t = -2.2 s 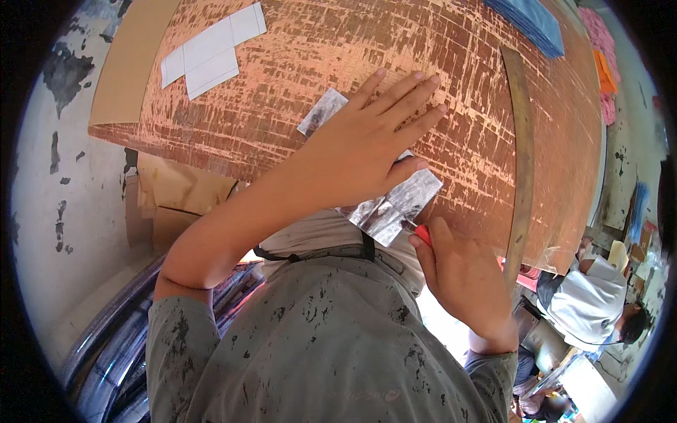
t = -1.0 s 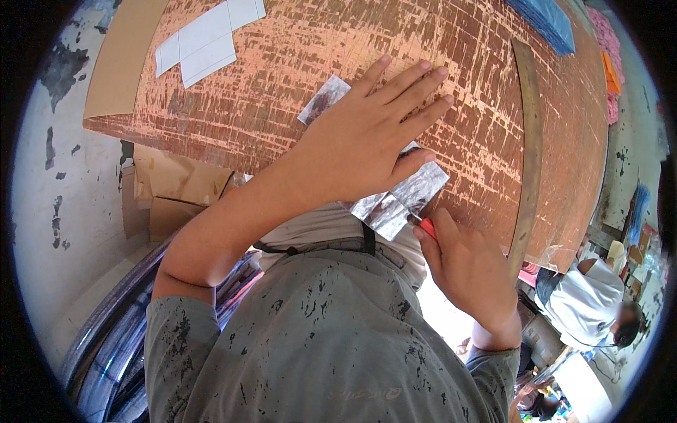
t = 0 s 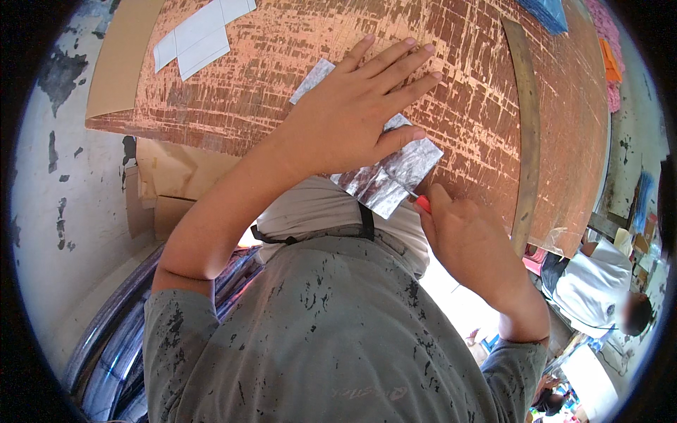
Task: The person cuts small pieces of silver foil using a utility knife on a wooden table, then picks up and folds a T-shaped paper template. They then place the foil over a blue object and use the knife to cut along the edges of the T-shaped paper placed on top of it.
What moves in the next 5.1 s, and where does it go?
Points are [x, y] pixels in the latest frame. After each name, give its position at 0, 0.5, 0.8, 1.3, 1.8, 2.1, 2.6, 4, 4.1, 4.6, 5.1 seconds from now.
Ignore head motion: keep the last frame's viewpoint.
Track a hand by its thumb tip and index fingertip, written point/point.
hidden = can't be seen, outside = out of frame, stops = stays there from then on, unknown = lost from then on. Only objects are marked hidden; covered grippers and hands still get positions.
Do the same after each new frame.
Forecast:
shiny clear T-shaped plastic sheet: [384, 169] [386, 170] [384, 171] [384, 172] [381, 170] [380, 170] [383, 169] [383, 160] [384, 159] [385, 153] [386, 140]
red utility knife: [422, 203] [432, 209] [437, 214] [446, 219] [427, 204] [425, 202] [420, 200] [400, 221] [398, 224] [416, 293] [477, 275]
right hand: [422, 208]/[440, 211] [430, 217]/[445, 215] [436, 221]/[447, 217] [442, 226]/[457, 225] [421, 214]/[437, 212] [419, 210]/[435, 208] [422, 204]/[437, 202] [396, 225]/[395, 195] [399, 225]/[394, 196] [403, 268]/[404, 260] [466, 283]/[472, 275]

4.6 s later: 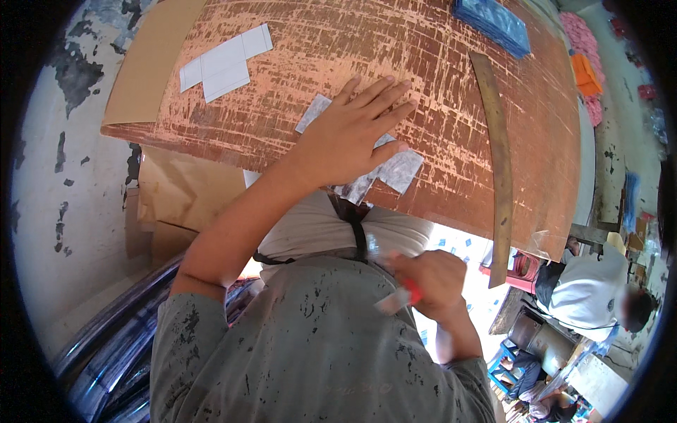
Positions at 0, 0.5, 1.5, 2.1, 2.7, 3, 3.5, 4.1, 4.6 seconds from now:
shiny clear T-shaped plastic sheet: [374, 173] [375, 159] [363, 156] [365, 130] [367, 129] [362, 126] [376, 122] [383, 120] [371, 128]
red utility knife: [408, 293] [466, 286] [436, 180] [497, 161] [487, 159] [477, 157] [482, 148] [486, 149] [486, 152]
left hand: [400, 147]/[413, 104] [381, 126]/[386, 95] [305, 163]/[301, 115] [286, 126]/[290, 95] [287, 125]/[288, 94] [286, 126]/[287, 96] [296, 123]/[305, 99] [301, 119]/[307, 96] [305, 123]/[306, 95]
right hand: [395, 272]/[395, 263] [457, 295]/[463, 287] [422, 180]/[431, 166] [455, 152]/[454, 131] [453, 145]/[445, 128] [440, 153]/[439, 133] [445, 142]/[449, 126] [450, 144]/[452, 130] [451, 150]/[454, 135]

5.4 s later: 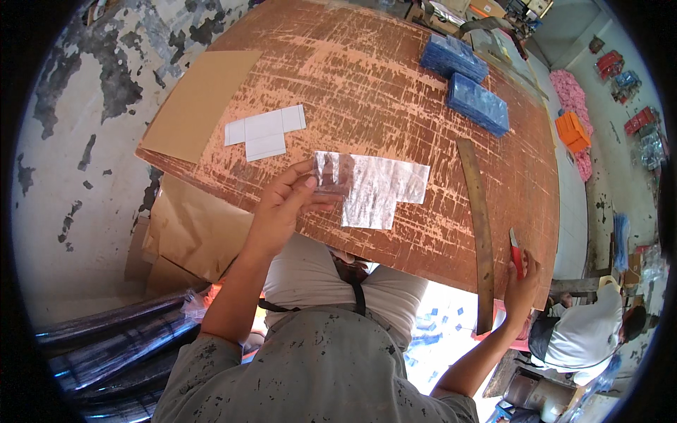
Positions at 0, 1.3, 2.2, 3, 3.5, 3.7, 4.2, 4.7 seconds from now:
shiny clear T-shaped plastic sheet: [371, 186] [368, 231] [361, 234] [357, 241] [359, 243] [361, 243] [347, 208] [385, 201]
white T-shaped paper template: [264, 131] [269, 134] [271, 135] [269, 135] [272, 133] [273, 133] [335, 198] [385, 199]
left hand: [311, 179]/[321, 161] [258, 152]/[244, 116] [259, 154]/[251, 117] [249, 157]/[240, 123] [277, 156]/[287, 110] [277, 155]/[286, 110] [350, 179]/[357, 174] [331, 152]/[363, 154]
right hand: [513, 266]/[527, 251] [416, 237]/[424, 215] [407, 235]/[412, 215] [404, 238]/[408, 218] [401, 242]/[406, 222] [404, 242]/[409, 221] [405, 199]/[408, 183] [434, 197]/[441, 184]

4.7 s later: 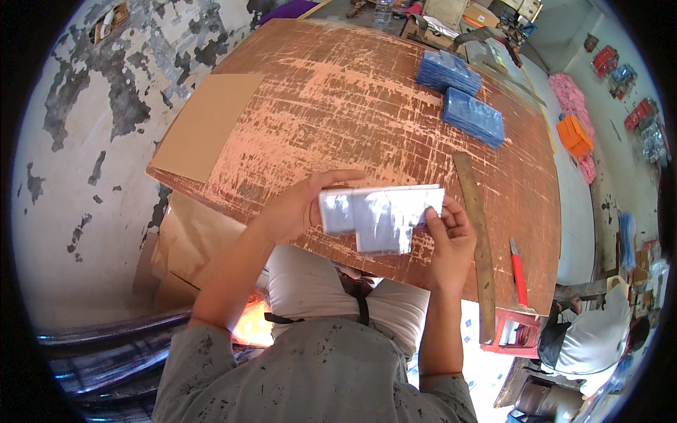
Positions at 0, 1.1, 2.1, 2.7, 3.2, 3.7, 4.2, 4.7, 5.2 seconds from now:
shiny clear T-shaped plastic sheet: [382, 216] [395, 237] [392, 234] [389, 234] [386, 225] [389, 222] [394, 224] stops
white T-shaped paper template: [382, 214] [395, 237] [392, 234] [389, 234] [386, 225] [389, 222] [394, 224] stops
left hand: [329, 171]/[360, 172] [329, 230]/[335, 187] [329, 220]/[330, 185] [329, 215]/[331, 184] [335, 204]/[339, 178] [337, 205]/[341, 178] [342, 213]/[347, 185] [346, 218]/[349, 185] [341, 216]/[343, 181]
right hand: [429, 210]/[436, 197] [459, 239]/[468, 214] [457, 241]/[467, 214] [453, 238]/[460, 215] [443, 225]/[448, 208] [444, 222]/[448, 207] [447, 222]/[450, 205] [451, 221]/[454, 204] [451, 226]/[455, 207]

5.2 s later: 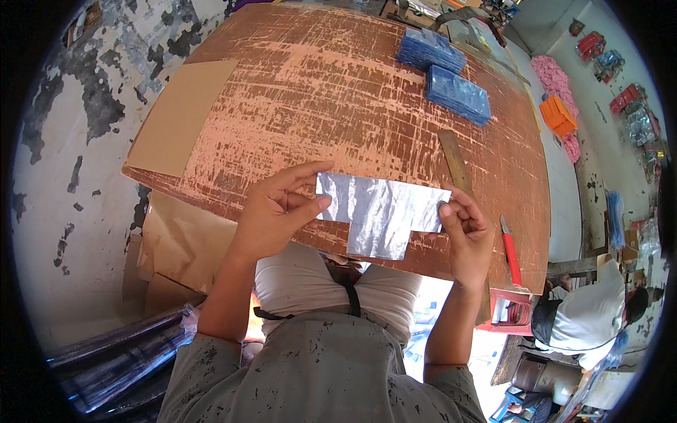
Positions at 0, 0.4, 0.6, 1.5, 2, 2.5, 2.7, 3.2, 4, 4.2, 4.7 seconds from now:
shiny clear T-shaped plastic sheet: [381, 211] [376, 211] [378, 211] [382, 203] [381, 204] [380, 206] [379, 204] [372, 208] [374, 210] [374, 210] [408, 194]
white T-shaped paper template: [381, 211] [376, 211] [377, 211] [381, 203] [381, 204] [380, 206] [380, 205] [372, 208] [373, 210] [373, 210] [333, 171]
left hand: [324, 202]/[325, 164] [319, 200]/[320, 166] [319, 199]/[321, 165] [330, 187]/[328, 152] [331, 188]/[332, 156] [329, 189]/[324, 145] [328, 189]/[323, 146] [327, 193]/[320, 153] [325, 197]/[318, 156] [326, 197]/[319, 156] [296, 159]/[289, 141]
right hand: [442, 207]/[445, 187] [437, 208]/[441, 187] [436, 209]/[440, 186] [437, 199]/[439, 182] [434, 201]/[436, 185] [436, 205]/[439, 189] [434, 206]/[437, 190] [424, 205]/[426, 192] [425, 208]/[427, 193] [427, 207]/[429, 191] [445, 202]/[449, 190]

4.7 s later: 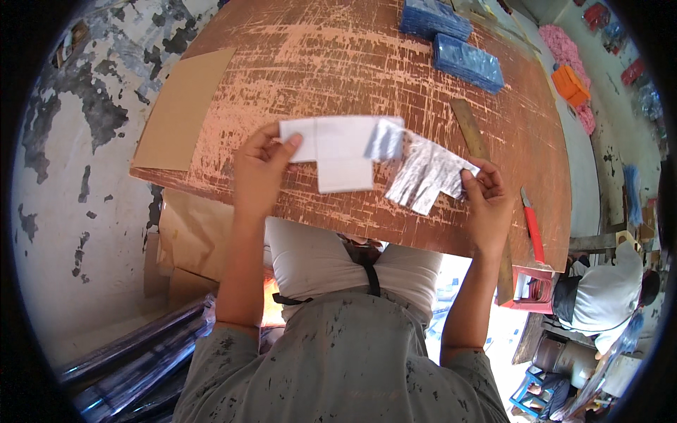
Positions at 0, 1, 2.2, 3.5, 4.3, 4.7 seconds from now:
white T-shaped paper template: [343, 148] outside outside outside outside outside
left hand: [302, 138]/[294, 121] outside outside outside outside outside
right hand: [462, 174]/[467, 162] outside outside outside outside outside

